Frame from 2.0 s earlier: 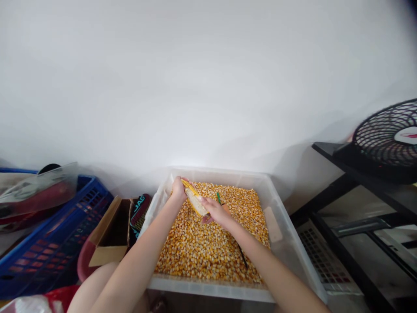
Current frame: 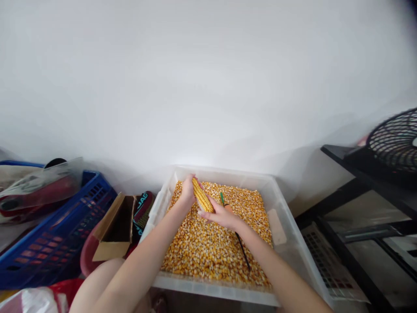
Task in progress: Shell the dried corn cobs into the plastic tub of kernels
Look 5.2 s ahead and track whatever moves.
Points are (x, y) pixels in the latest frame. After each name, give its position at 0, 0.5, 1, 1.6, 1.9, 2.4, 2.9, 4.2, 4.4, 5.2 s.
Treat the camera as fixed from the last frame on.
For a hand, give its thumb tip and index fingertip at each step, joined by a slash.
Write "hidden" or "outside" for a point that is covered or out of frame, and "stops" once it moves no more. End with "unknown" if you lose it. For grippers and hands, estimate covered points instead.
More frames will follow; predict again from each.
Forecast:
partly shelled dried corn cob: (201, 196) (205, 199) (205, 198) (205, 205) (206, 206) (209, 208) (214, 209) (230, 213) (230, 203) (231, 197)
left hand: (193, 175)/(195, 178) (200, 174)/(202, 179) (200, 174)/(201, 179) (201, 170)/(198, 183) (200, 172)/(200, 184) (204, 173)/(206, 186) (209, 170)/(211, 188) (221, 184)/(227, 200) (237, 211)/(237, 203) (230, 212)/(230, 191)
right hand: (200, 215)/(201, 194) (202, 212)/(199, 203) (201, 219)/(201, 197) (201, 215)/(202, 210) (203, 209)/(200, 205) (201, 207)/(201, 203) (205, 201)/(207, 206) (229, 184)/(230, 190) (237, 179)/(236, 183) (232, 180)/(233, 185)

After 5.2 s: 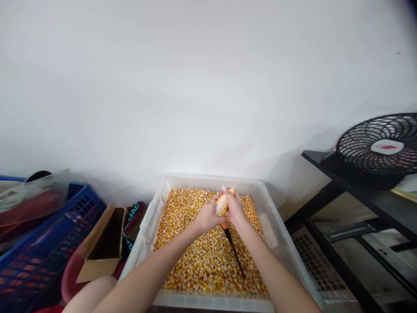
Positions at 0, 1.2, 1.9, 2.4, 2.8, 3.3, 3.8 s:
partly shelled dried corn cob: (223, 203) (222, 203) (217, 207) (216, 208) (217, 207) (215, 207) (214, 206)
left hand: (223, 219)/(222, 198) (224, 219)/(226, 208) (217, 196)/(224, 211) (216, 193)/(226, 207) (216, 193)/(225, 203) (214, 192)/(223, 208) (212, 190)/(222, 204)
right hand: (224, 187)/(225, 191) (225, 186)/(227, 191) (228, 187)/(222, 183) (224, 190)/(222, 189) (228, 186)/(222, 187) (221, 192)/(217, 188) (216, 195)/(213, 187)

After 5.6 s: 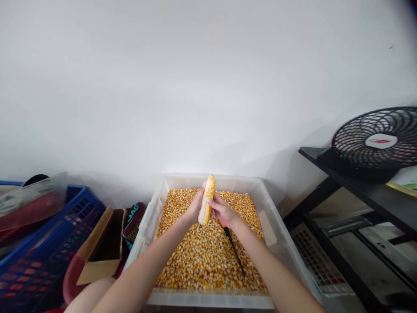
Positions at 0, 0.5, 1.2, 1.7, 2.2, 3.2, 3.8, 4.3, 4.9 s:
partly shelled dried corn cob: (207, 200) (208, 199) (210, 203) (206, 200) (208, 203) (200, 197) (199, 202) (198, 202) (195, 204)
left hand: (205, 186)/(213, 200) (204, 185)/(213, 200) (207, 187)/(217, 201) (203, 186)/(213, 199) (207, 187)/(216, 199) (194, 181)/(204, 189) (198, 181)/(199, 189) unknown
right hand: (208, 202)/(205, 193) (207, 200)/(204, 191) (206, 199)/(205, 193) (204, 205)/(204, 192) (208, 198)/(206, 194) (205, 197)/(195, 205) (199, 203)/(198, 212) (198, 206)/(195, 212) (196, 213)/(194, 211)

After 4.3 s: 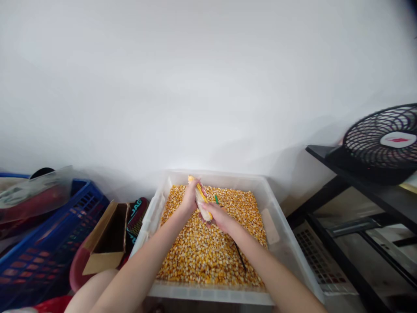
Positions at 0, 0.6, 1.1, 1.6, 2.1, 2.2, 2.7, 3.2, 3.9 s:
right hand: (201, 202)/(198, 208) (199, 209)/(197, 207) (199, 211)/(195, 202) (195, 215)/(194, 198) (194, 218)/(191, 205) (193, 218)/(192, 204) (193, 219)/(193, 209) (194, 212)/(194, 203) (195, 218)/(193, 204)

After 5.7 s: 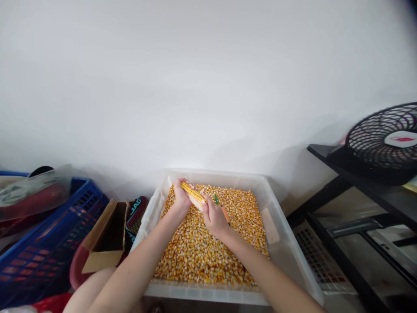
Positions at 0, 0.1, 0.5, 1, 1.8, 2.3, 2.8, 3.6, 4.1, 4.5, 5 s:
right hand: (204, 205)/(200, 194) (204, 202)/(199, 195) (199, 203)/(195, 198) (193, 213)/(198, 198) (194, 216)/(193, 209) (198, 210)/(193, 207) (195, 219)/(192, 205) (194, 215)/(192, 198) (197, 211)/(193, 196) (193, 215)/(193, 199) (193, 212)/(195, 196)

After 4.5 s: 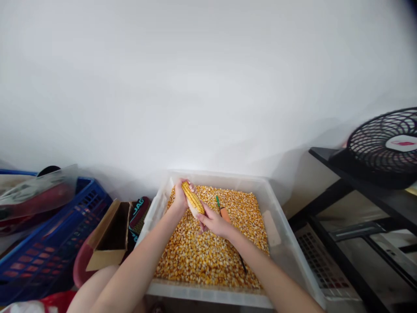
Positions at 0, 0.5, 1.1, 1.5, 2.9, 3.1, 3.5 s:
left hand: (186, 180)/(187, 184) (186, 179)/(187, 182) (186, 178)/(186, 182) (186, 179)/(186, 183) (195, 181)/(194, 186) (198, 183)/(198, 188) (202, 183)/(201, 190)
right hand: (195, 215)/(195, 200) (195, 212)/(197, 197) (195, 215)/(197, 196) (197, 217)/(195, 196) (198, 218)/(195, 211) (192, 225)/(195, 209) (193, 216)/(194, 204)

